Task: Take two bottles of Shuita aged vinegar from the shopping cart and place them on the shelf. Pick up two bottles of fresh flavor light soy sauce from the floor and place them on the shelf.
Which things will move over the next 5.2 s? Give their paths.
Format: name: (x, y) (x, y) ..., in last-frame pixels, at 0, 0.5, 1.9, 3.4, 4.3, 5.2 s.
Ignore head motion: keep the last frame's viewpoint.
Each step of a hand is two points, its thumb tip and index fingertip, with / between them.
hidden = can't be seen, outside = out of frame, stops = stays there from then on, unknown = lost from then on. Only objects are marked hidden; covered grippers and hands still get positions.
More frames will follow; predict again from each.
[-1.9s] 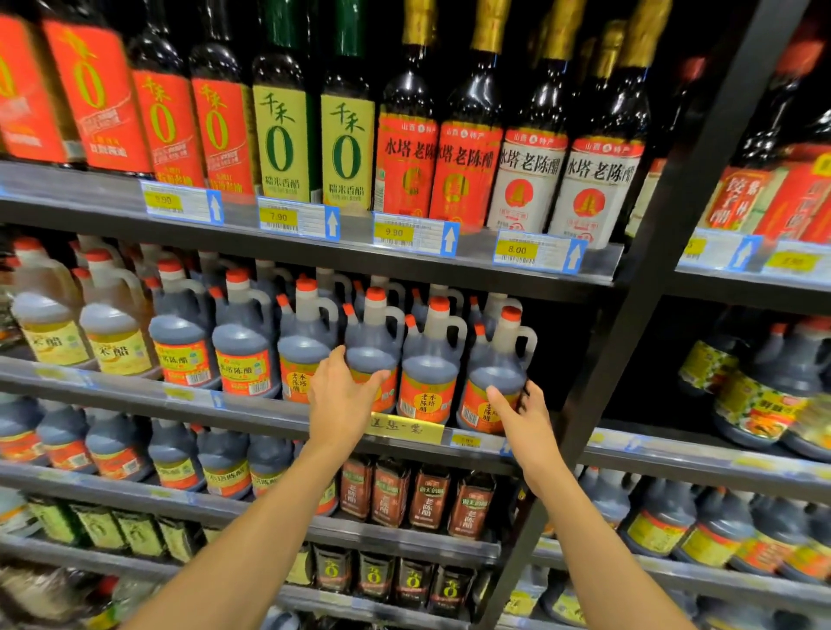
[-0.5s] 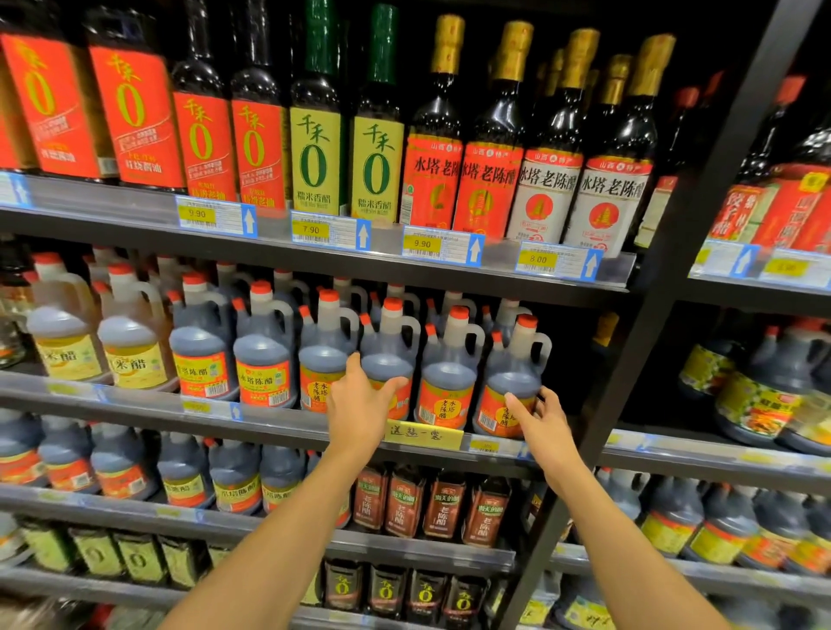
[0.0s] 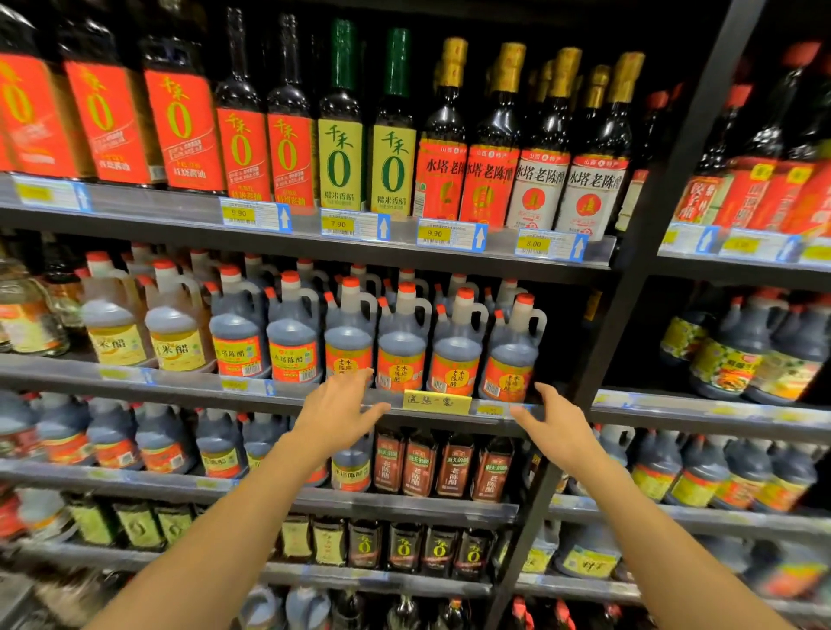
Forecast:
left hand: (390, 401)/(370, 366) (413, 479)/(384, 419) outside outside outside outside
right hand: (509, 405)/(536, 378) (550, 498)/(568, 440) outside outside outside outside

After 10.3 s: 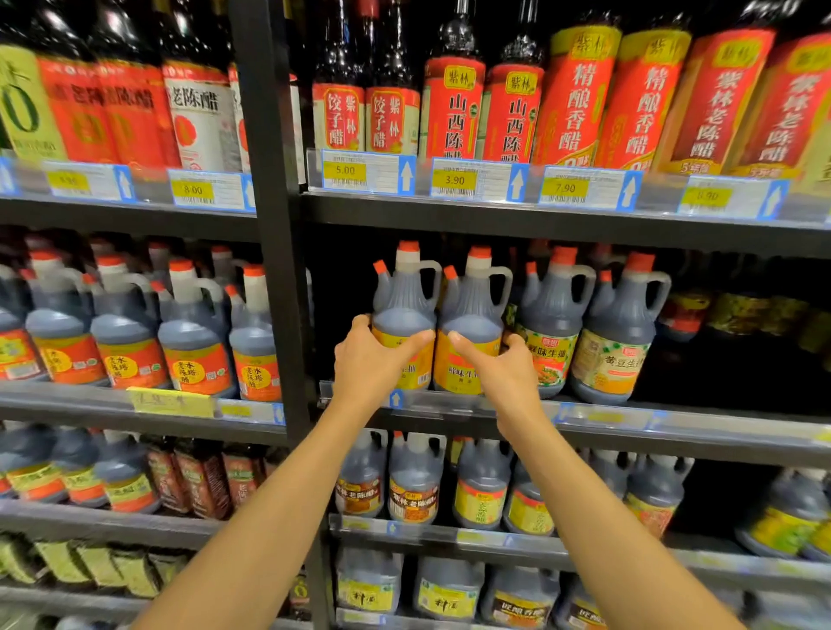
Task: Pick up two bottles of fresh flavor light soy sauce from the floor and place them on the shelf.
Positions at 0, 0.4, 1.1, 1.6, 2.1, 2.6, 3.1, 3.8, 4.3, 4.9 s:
light soy sauce jug with yellow label: (403, 322) (400, 321) (401, 302) (401, 293) (402, 288) (403, 282) (403, 282) (403, 300) stops
light soy sauce jug with yellow label: (470, 327) (465, 324) (458, 304) (454, 296) (451, 289) (451, 283) (452, 283) (447, 306) stops
left hand: (428, 333)/(390, 323) (420, 331)/(387, 317) (419, 304)/(392, 298) (417, 296)/(390, 290) (418, 291)/(392, 289) (417, 285)/(394, 284) (417, 285)/(395, 286) stops
right hand: (451, 326)/(496, 327) (450, 327)/(483, 339) (443, 306)/(470, 311) (441, 298)/(468, 306) (432, 291)/(458, 296) (435, 287)/(466, 292) (440, 290)/(469, 291) (436, 286)/(459, 295) (442, 293)/(461, 290) (438, 288)/(462, 290)

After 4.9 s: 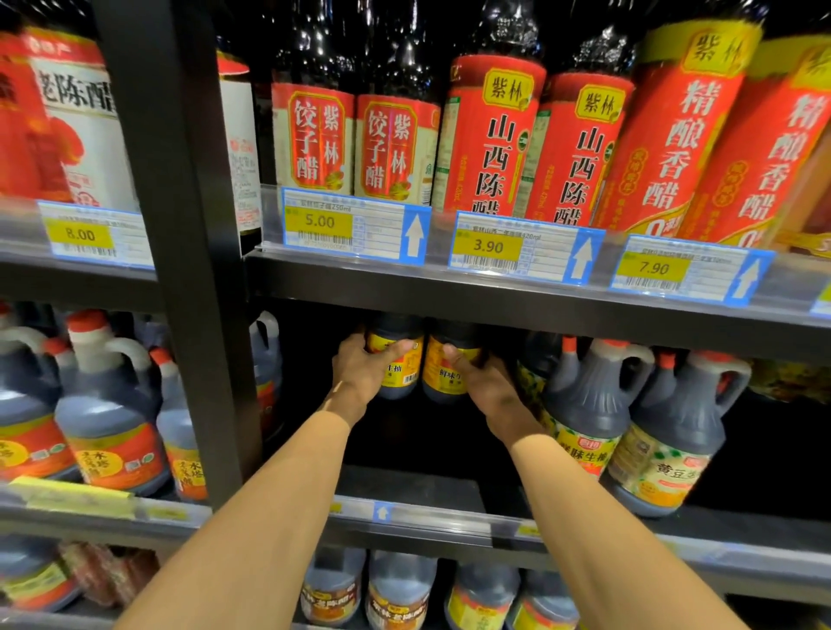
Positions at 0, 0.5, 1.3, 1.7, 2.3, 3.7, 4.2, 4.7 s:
light soy sauce jug with yellow label: (395, 351) (395, 347) (369, 355) stops
left hand: (411, 341)/(385, 340) (411, 364)/(364, 336) outside/(331, 531) outside outside outside outside outside
right hand: (439, 342)/(466, 338) (440, 372)/(464, 359) outside/(505, 564) outside outside outside outside outside

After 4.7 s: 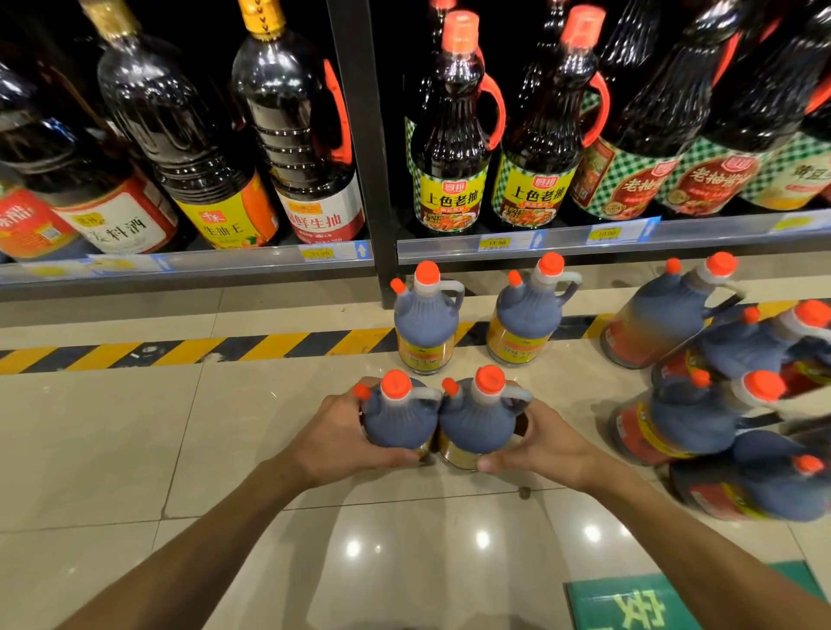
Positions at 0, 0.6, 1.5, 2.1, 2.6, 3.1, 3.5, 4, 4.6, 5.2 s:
light soy sauce jug with yellow label: (400, 416) (395, 351) hidden hidden hidden hidden hidden hidden hidden hidden
light soy sauce jug with yellow label: (478, 417) (502, 348) hidden hidden hidden hidden hidden hidden hidden hidden
left hand: (417, 457)/(396, 402) (404, 336)/(409, 321) unknown
right hand: (475, 465)/(476, 394) (512, 358)/(478, 307) unknown

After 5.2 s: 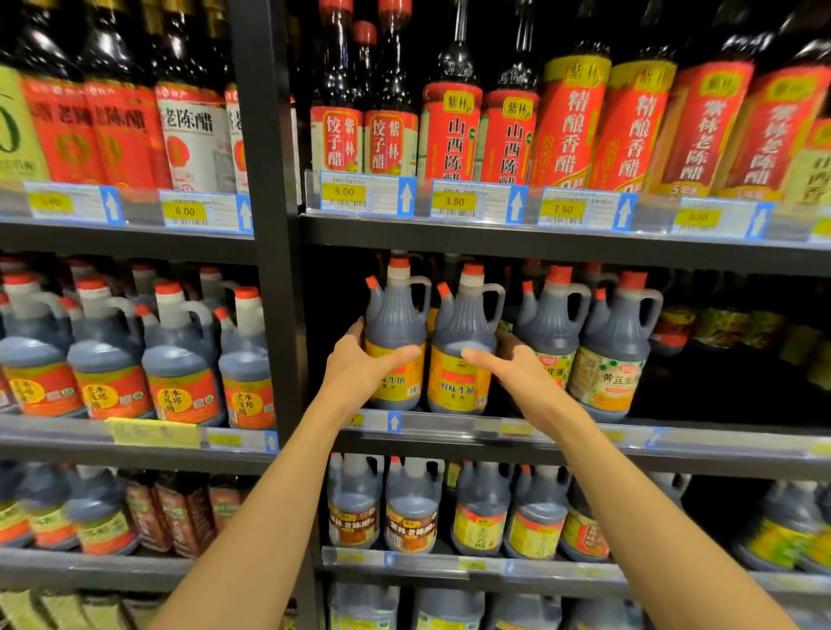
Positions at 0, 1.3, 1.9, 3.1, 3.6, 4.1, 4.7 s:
light soy sauce jug with yellow label: (395, 340) (394, 327) (392, 323) stops
light soy sauce jug with yellow label: (462, 344) (454, 330) stops
left hand: (419, 347)/(380, 317) (407, 331)/(375, 313) (412, 323)/(377, 311) (409, 325)/(377, 314) (404, 330)/(373, 313) (404, 330)/(374, 314) (395, 334)/(348, 314)
right hand: (458, 347)/(471, 327) (438, 327)/(470, 313) (440, 324)/(470, 313) (441, 328)/(465, 314) (442, 327)/(471, 314) (440, 326)/(473, 314) (446, 340)/(475, 323)

